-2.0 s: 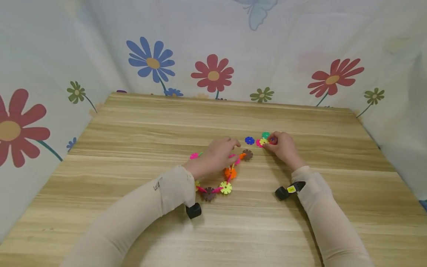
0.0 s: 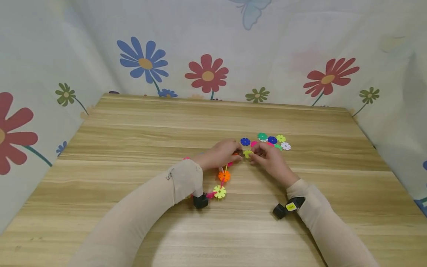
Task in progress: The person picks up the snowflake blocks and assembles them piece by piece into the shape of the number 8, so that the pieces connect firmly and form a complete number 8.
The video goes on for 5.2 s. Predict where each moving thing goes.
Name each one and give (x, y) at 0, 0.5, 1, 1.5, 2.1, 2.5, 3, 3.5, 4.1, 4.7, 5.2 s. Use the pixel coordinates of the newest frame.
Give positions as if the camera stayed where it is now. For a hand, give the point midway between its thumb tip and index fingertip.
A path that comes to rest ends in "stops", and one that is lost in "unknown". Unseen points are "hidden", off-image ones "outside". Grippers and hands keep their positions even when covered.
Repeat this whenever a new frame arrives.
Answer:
multicolored snowflake block ring assembly: (218, 181) (220, 182) (214, 183) (227, 193) (226, 200) stops
yellow snowflake block: (248, 154) (248, 153) (245, 149) (241, 149) (233, 151) (231, 152) (228, 152) (226, 149) (227, 149) (225, 150) (222, 153)
dark blue snowflake block: (246, 142) (246, 142) (246, 142) (246, 142) (244, 142) (243, 142) (244, 142) (244, 144) (235, 144) (229, 147) (227, 148)
left hand: (237, 155) (239, 154) (234, 154) (230, 152) (229, 154) (225, 155) (223, 155) (222, 152) (222, 152) (220, 152) (225, 147)
right hand: (245, 154) (244, 155) (244, 149) (239, 147) (231, 149) (240, 142) (240, 141) (241, 142) (231, 141) (226, 145) (225, 144)

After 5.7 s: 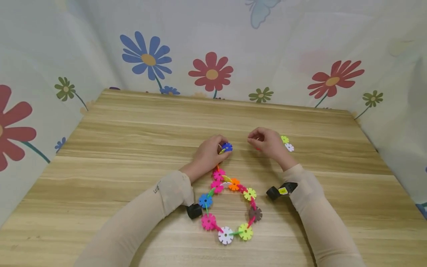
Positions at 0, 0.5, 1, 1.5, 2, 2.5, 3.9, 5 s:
pink snowflake block: hidden (258, 145) (259, 145) (252, 140) (239, 146) (234, 148) (228, 145) (229, 146)
right hand: (244, 139) (253, 144) (255, 143) (249, 139) (237, 146) (233, 148) (265, 143) (276, 149)

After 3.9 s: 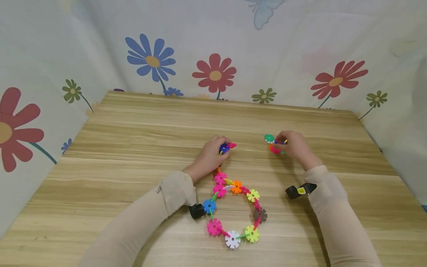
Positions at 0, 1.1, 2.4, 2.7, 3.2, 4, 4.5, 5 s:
light green snowflake block: (283, 151) (285, 149) (246, 149) (244, 150) (242, 150) (238, 151) stops
left hand: (227, 147) (228, 148) (230, 148) (230, 148) (230, 149) (236, 150) (233, 150) (232, 150)
right hand: (269, 144) (280, 149) (243, 145) (241, 146) (238, 147) (238, 146) (253, 139) (266, 136)

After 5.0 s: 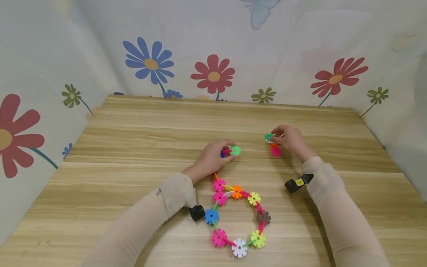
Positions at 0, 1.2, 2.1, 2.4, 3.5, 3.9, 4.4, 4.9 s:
dark blue snowflake block: hidden (278, 138) (247, 149) (244, 152) (241, 153) stops
right hand: (266, 136) (274, 137) (245, 151) (242, 154) stops

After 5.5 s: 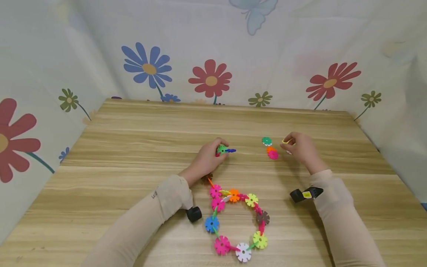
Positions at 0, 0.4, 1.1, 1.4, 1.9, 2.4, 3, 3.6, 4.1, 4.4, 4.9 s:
multicolored snowflake block ring assembly: (232, 209) (232, 209) (232, 209) (232, 210) (232, 211) (232, 212) (234, 215) (233, 215) stops
white snowflake block: (290, 149) (290, 148) (288, 147) (271, 144) (247, 154) (242, 158) (241, 159) (241, 157) (236, 157) (234, 155) (233, 156)
left hand: (225, 149) (226, 150) (227, 149) (228, 150) (228, 153) (230, 155) (230, 157) (234, 153) (234, 157) (232, 155) (231, 155)
right hand: (277, 144) (285, 149) (283, 144) (268, 142) (243, 151) (239, 155) (238, 156) (237, 153) (246, 147) (259, 144) (266, 153)

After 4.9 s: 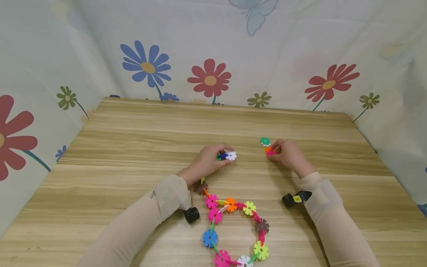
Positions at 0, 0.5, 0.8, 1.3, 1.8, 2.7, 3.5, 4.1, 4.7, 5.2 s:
multicolored snowflake block ring assembly: (230, 218) (230, 218) (230, 218) (229, 218) (229, 218) (236, 219) (238, 212) stops
dark blue snowflake block: (223, 156) (224, 156) (223, 155) (222, 155) (222, 154) (220, 157) (215, 152) hidden hidden hidden
white snowflake block: (231, 156) (230, 155) (231, 155) (230, 154) (230, 153) (226, 155) (218, 153) stops
pink snowflake block: (270, 154) (269, 153) (265, 147) (243, 154) (238, 157) (234, 157) (227, 153) stops
teal snowflake block: (265, 141) (265, 141) (265, 141) (265, 141) (265, 141) (265, 141) (265, 141) (264, 140) (265, 140) (251, 145)
right hand: (264, 153) (266, 150) (263, 146) (243, 154) (238, 158) (236, 157) (260, 141) (260, 139) (261, 136) (248, 143)

